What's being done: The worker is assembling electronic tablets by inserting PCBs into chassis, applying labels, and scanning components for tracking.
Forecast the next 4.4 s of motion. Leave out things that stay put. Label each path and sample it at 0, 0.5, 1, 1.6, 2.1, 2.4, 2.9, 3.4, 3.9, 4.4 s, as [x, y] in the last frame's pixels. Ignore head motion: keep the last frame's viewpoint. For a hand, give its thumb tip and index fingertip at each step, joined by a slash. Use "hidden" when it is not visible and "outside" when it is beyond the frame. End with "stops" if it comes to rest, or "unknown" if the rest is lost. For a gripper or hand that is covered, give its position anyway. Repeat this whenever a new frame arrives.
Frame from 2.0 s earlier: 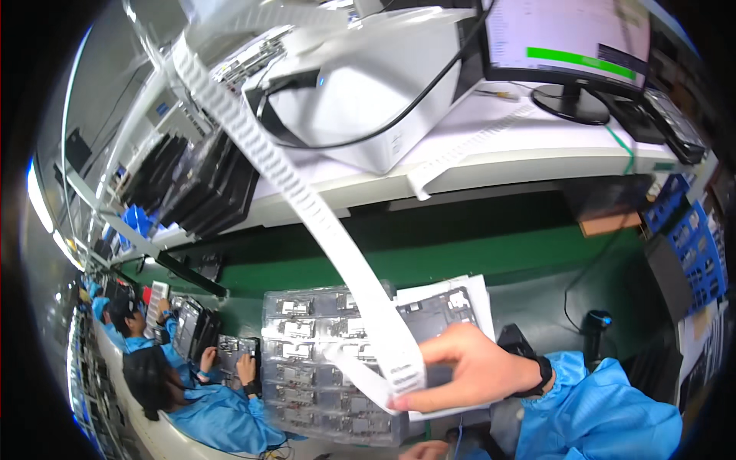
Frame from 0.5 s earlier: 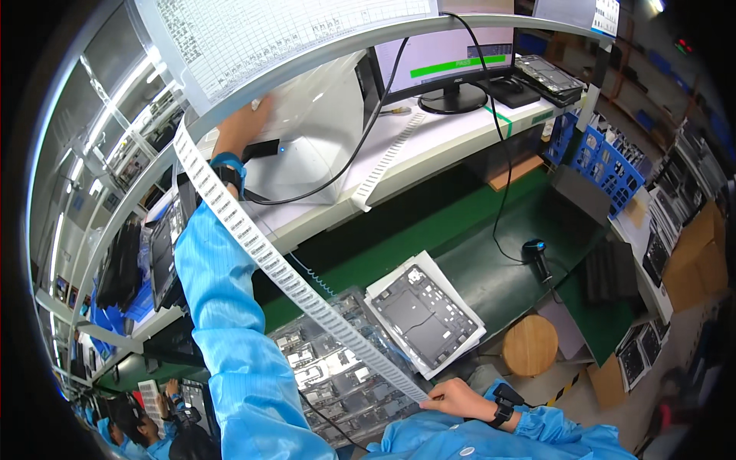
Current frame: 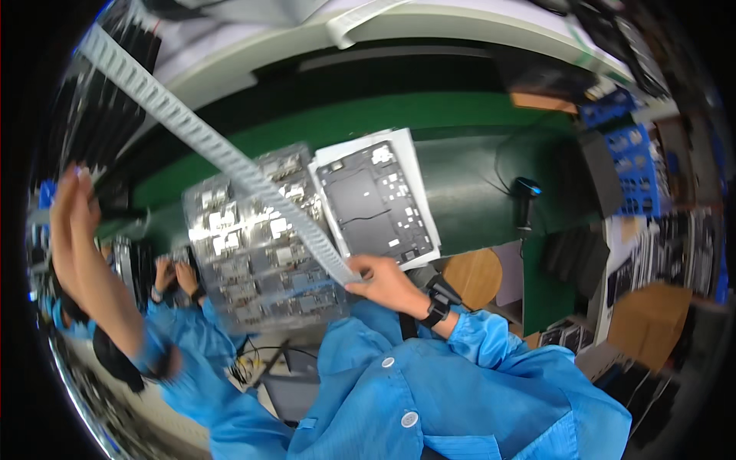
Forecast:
long white strip of barcode labels: [224, 155] [302, 180] [302, 180] [312, 181] [285, 262] [282, 237] [281, 211] stops
left hand: [76, 197]/[77, 168] [384, 332]/[376, 329] [384, 280]/[376, 279] [383, 291]/[377, 288] [382, 303]/[371, 298] [379, 290]/[361, 284] [370, 295]/[358, 294] [365, 283]/[354, 280] [352, 284]/[343, 279] [348, 282]/[341, 277]
right hand: [352, 286]/[350, 265] [430, 308]/[430, 306] [437, 287]/[436, 281] [423, 294]/[426, 290] [397, 288]/[400, 285] [401, 262]/[402, 262] [475, 282]/[478, 287] [486, 280]/[483, 282] [486, 299]/[485, 302] [483, 303]/[482, 306]

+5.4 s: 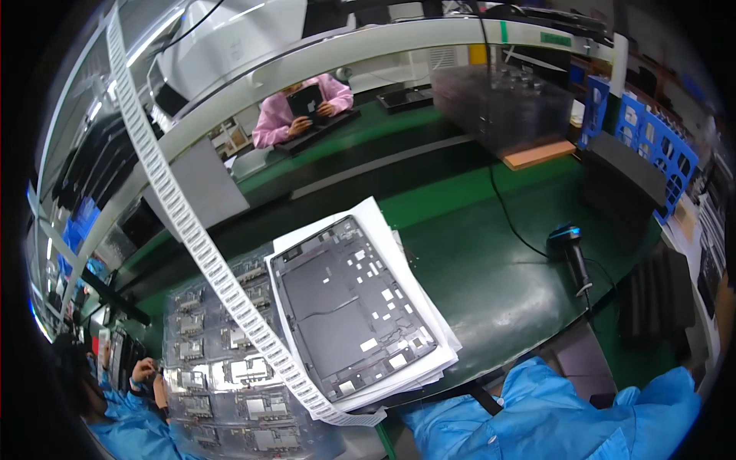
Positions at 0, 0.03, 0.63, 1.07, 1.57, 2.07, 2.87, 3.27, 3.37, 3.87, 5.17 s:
long white strip of barcode labels: [195, 239] [195, 239] [195, 239] [195, 239] [195, 239] [195, 239] [195, 239] [195, 239] [195, 239] [195, 239] [274, 357]
black foam pad with white specks: hidden hidden hidden hidden hidden hidden [468, 309] [471, 283] [466, 288] [507, 298] [507, 298]
black foam pad: [627, 168] [627, 168] [627, 168] [627, 168] [628, 165] [625, 169] [483, 291] [544, 217] [619, 152] [613, 158] hidden
left hand: [358, 418]/[353, 410] [358, 417]/[353, 409] [379, 391]/[379, 383] [393, 383]/[394, 375] outside [498, 394]/[508, 390] [509, 374]/[489, 354] [496, 320]/[488, 317] [492, 320]/[494, 319] [532, 329]/[548, 342] [383, 438]/[372, 435]
right hand: [566, 422]/[566, 427] [565, 422]/[565, 427] [674, 272]/[664, 277] [689, 207]/[686, 213] [653, 201]/[650, 173] [674, 160]/[672, 141] [548, 320]/[545, 292] [589, 280]/[591, 256] [632, 240]/[632, 220] [626, 202]/[632, 194] [399, 430]/[394, 419]

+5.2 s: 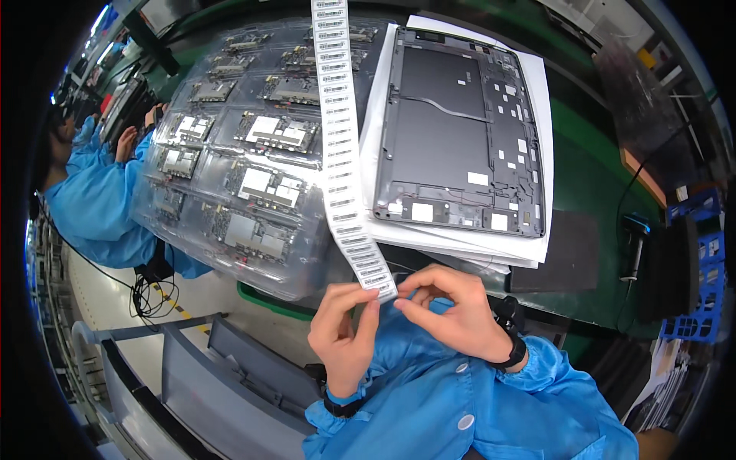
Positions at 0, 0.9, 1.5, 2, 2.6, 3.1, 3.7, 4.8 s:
long white strip of barcode labels: [337, 127] outside outside stops
small white barcode label: [386, 292] hidden hidden [555, 293] [588, 227] hidden hidden hidden
black and blue barcode scanner: [634, 239] [634, 239] [634, 239] [636, 236] [610, 272] [620, 248] [640, 251] [640, 243]
dark gray tablet chassis: [460, 132] [460, 132] [460, 132] [460, 132] [460, 132] [459, 114] [394, 118] [525, 230]
white protective sheet: [460, 239] [460, 239] [460, 239] [460, 239] [460, 239] [502, 133] [456, 130] [625, 313]
left hand: [373, 302]/[368, 291] [354, 298]/[352, 294] [396, 317]/[392, 287] [541, 318]/[557, 289] [572, 257]/[587, 226] [504, 270]/[527, 219] [363, 235]/[338, 179] [543, 231]/[521, 187]
right hand: [402, 304]/[405, 288] [385, 302]/[387, 290] [438, 306]/[434, 298] [631, 249]/[642, 249] [602, 296]/[603, 273] [615, 257]/[613, 260] [632, 260]/[641, 261] [642, 346]/[646, 336]

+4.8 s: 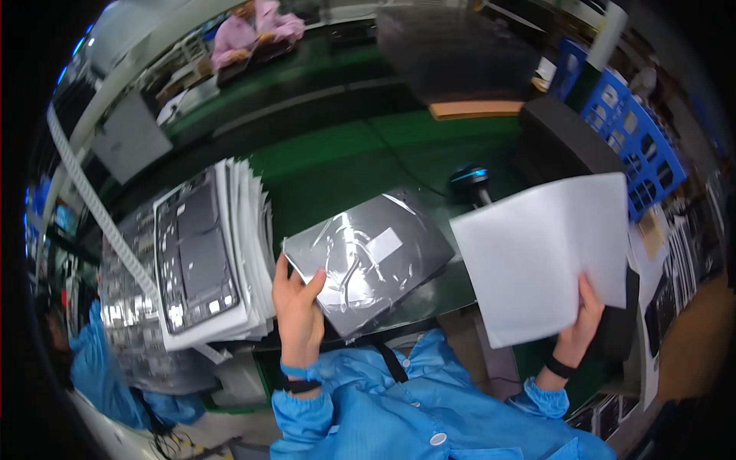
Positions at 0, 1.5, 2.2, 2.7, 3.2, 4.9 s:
small white barcode label: hidden [372, 266] [354, 256] [392, 275] [395, 262] [392, 255]
black and blue barcode scanner: [474, 186] [474, 186] [474, 186] [474, 186] [474, 186] [448, 227]
dark gray tablet chassis: [366, 260] [386, 253] [378, 267] [378, 267] [378, 267] [362, 252]
left hand: [320, 274]/[294, 247] [364, 286]/[374, 270] [351, 266]/[357, 259] [383, 294]/[391, 278] [369, 306]/[369, 282] [403, 300]/[397, 289]
right hand: [580, 277]/[583, 260] [460, 246]/[464, 239] [402, 266]/[395, 263] [409, 269]/[409, 270] [401, 258]/[403, 265] [437, 243]/[435, 235]

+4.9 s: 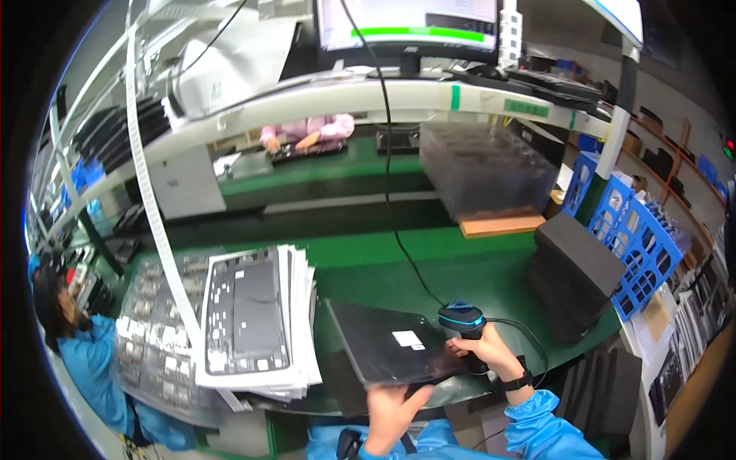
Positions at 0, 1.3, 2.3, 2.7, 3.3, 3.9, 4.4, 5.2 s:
black and blue barcode scanner: [463, 328] [519, 302] [401, 392] [509, 302] stops
dark gray tablet chassis: [391, 343] [380, 354] [380, 354] [380, 354] [380, 354] [385, 357] [401, 347] [401, 347]
small circuit board: hidden [172, 339] [316, 401] [366, 436] [368, 444] [332, 419] [354, 413] [347, 405]
left hand: [422, 381]/[418, 373] [176, 341]/[163, 339] [286, 394]/[281, 393] [354, 419]/[372, 434] [366, 424]/[373, 412] [339, 416]/[341, 405] [360, 410]/[367, 403] [346, 403]/[333, 384]
right hand: [453, 341]/[452, 334] [504, 308]/[505, 306] [390, 419]/[387, 393] [510, 308]/[519, 308] [394, 371]/[405, 374] [358, 375]/[365, 375] [386, 374]/[394, 373] [377, 379]/[389, 376]

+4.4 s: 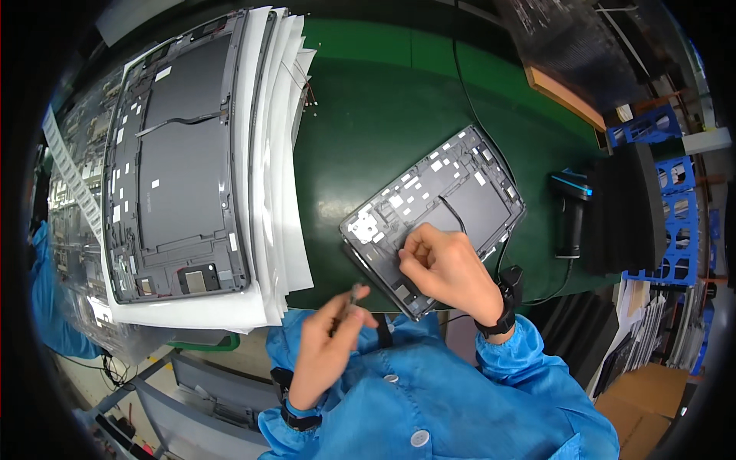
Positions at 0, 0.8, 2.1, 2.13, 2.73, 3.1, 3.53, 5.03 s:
small circuit board: [347, 308] [340, 301] [356, 316] [357, 319] [362, 341] [371, 344] [378, 349] [375, 334]
left hand: [358, 310]/[365, 290] [340, 301]/[320, 261] [351, 322]/[357, 281] [351, 326]/[358, 285] [352, 351]/[363, 305] [351, 358]/[374, 315] [359, 361]/[382, 320] [351, 340]/[375, 303]
right hand: [406, 257]/[415, 255] [390, 263]/[408, 258] [406, 278]/[391, 253] [407, 282]/[392, 257] [412, 310]/[408, 301] [412, 323]/[409, 313] [419, 326]/[410, 322] [410, 311]/[401, 305]

